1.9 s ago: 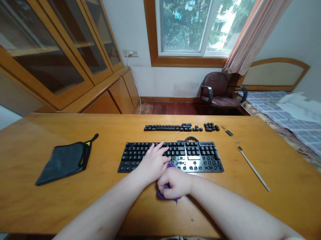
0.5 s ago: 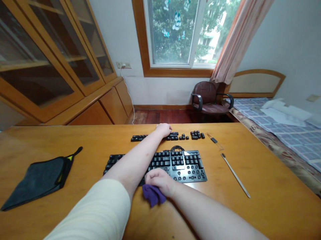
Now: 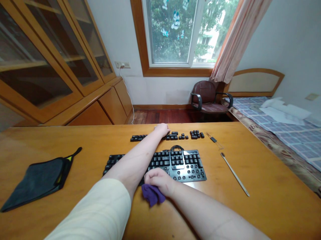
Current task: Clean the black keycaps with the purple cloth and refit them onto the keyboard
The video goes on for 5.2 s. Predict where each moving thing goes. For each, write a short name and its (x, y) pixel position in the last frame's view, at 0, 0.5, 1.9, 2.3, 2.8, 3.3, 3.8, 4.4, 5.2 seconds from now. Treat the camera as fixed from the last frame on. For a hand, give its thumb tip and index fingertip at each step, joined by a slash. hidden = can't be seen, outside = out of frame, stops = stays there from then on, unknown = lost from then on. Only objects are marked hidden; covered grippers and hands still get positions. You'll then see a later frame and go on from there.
purple cloth: (152, 194) (154, 186) (152, 165) stops
small black keycap: hidden (157, 133) (148, 159) (149, 160) (152, 157) stops
left hand: (171, 131)/(168, 131) (159, 131)/(160, 134) (150, 159)/(150, 159) (150, 159)/(151, 160) (154, 160)/(155, 153) (153, 161)/(155, 154) stops
right hand: (148, 184)/(148, 188) (152, 170)/(154, 176) (151, 165)/(151, 161) (152, 162)/(153, 163) (155, 160)/(155, 155) (156, 160)/(155, 157) (157, 159)/(156, 156) (157, 159)/(156, 156) (155, 162)/(155, 156)

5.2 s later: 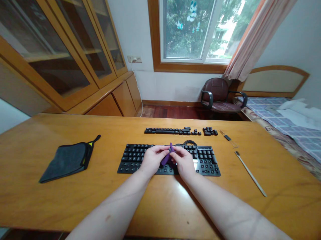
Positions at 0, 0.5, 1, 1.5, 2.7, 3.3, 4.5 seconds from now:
purple cloth: (168, 156) (170, 155) (171, 155) (172, 154) (173, 158) (173, 201) (172, 200)
small black keycap: (169, 149) (168, 149) (166, 153) (166, 152) (168, 149) (171, 154) (171, 160)
left hand: (169, 150)/(170, 147) (169, 152)/(169, 146) (167, 154)/(170, 151) (167, 154)/(170, 148) (169, 152)/(167, 149) (171, 157)/(173, 152) (173, 164)/(173, 159)
right hand: (170, 153)/(170, 148) (174, 149)/(173, 148) (170, 153)/(174, 150) (170, 153)/(175, 149) (179, 150)/(179, 150) (167, 197)/(162, 199) (165, 196)/(160, 196)

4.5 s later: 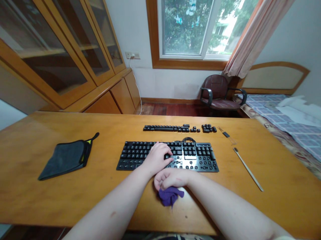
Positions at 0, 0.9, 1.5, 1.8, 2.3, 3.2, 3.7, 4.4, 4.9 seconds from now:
left hand: (172, 160)/(172, 156) (172, 161)/(172, 157) (172, 159)/(171, 156) (172, 160)/(171, 157) (171, 158)/(170, 156) (172, 159)/(171, 157) (171, 154)/(172, 155) (172, 157)/(175, 158) (172, 159)/(175, 155)

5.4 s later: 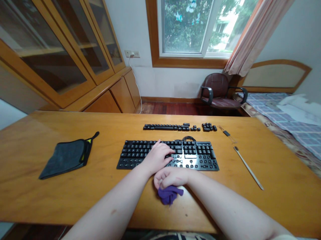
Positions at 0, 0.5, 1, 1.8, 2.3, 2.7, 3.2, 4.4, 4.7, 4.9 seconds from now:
purple cloth: (170, 195) (169, 194) (169, 195) (169, 194) (169, 194) (169, 195) (169, 194) (167, 190) stops
small black keycap: (172, 155) (172, 156) (167, 147) (171, 156) (172, 155) (172, 156) (171, 155) hidden hidden hidden
left hand: (173, 160)/(175, 154) (173, 159)/(174, 155) (168, 148)/(170, 144) (172, 159)/(173, 155) (172, 159)/(174, 156) (173, 157)/(172, 156) (172, 155)/(173, 137) (189, 123)/(187, 123) (187, 123)/(185, 122) (185, 123)/(184, 123)
right hand: (163, 190)/(158, 191) (163, 190)/(159, 191) (163, 190)/(159, 190) (162, 191)/(158, 190) (162, 190)/(158, 191) (162, 190)/(158, 190) (162, 190)/(159, 190) (159, 185)/(156, 184) stops

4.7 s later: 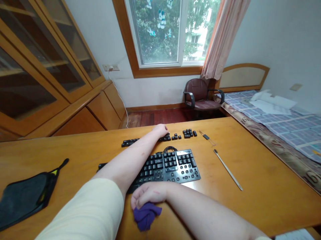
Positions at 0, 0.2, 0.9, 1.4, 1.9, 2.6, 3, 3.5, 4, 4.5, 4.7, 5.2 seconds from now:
purple cloth: (146, 215) (146, 215) (143, 205) (145, 165) (146, 171) (149, 171) (147, 171) (146, 172) (143, 172) (141, 173) (139, 177) (139, 179)
wide black keycap: (167, 131) (165, 131) (131, 147) (136, 160) (140, 164) (141, 169) (141, 170) (139, 168) (137, 167) (136, 164) (138, 165) (137, 167)
left hand: (169, 133)/(168, 131) (167, 133)/(166, 133) (135, 149)/(132, 143) (137, 164)/(138, 157) (142, 168)/(142, 161) (142, 170)/(144, 164) (142, 170)/(144, 164) (140, 166)/(142, 162) (141, 168)/(138, 158) (138, 164)/(137, 155) (138, 166)/(139, 159) (139, 167)/(138, 159)
right hand: (138, 211)/(133, 210) (138, 211)/(133, 210) (137, 194)/(135, 191) (148, 165)/(152, 158) (146, 166)/(146, 157) (148, 164)/(146, 161) (145, 169)/(146, 159) (145, 166)/(150, 167) (143, 169)/(146, 167) (142, 172)/(142, 168) (139, 177)/(140, 174) (138, 178)/(138, 176)

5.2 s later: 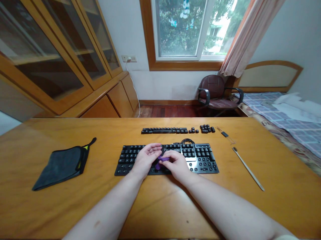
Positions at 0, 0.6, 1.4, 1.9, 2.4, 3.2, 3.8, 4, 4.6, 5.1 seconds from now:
purple cloth: (161, 162) (164, 154) (166, 158) (166, 156) (171, 157) (170, 156) (167, 159) (167, 157) (168, 159) (167, 160)
left hand: (162, 151)/(159, 145) (163, 152)/(160, 148) (164, 156)/(159, 150) (164, 155)/(158, 151) (167, 157)/(160, 155) (166, 157)/(165, 151) (165, 160)/(167, 155) (164, 161)/(166, 156) (164, 158)/(164, 154) (162, 158)/(164, 156)
right hand: (160, 161)/(161, 160) (165, 155)/(164, 144) (166, 155)/(165, 149) (162, 159)/(164, 146) (171, 148)/(167, 148) (166, 153)/(169, 150) (168, 155)/(168, 151) (165, 157)/(167, 157) (167, 153)/(170, 152) (164, 157)/(170, 154)

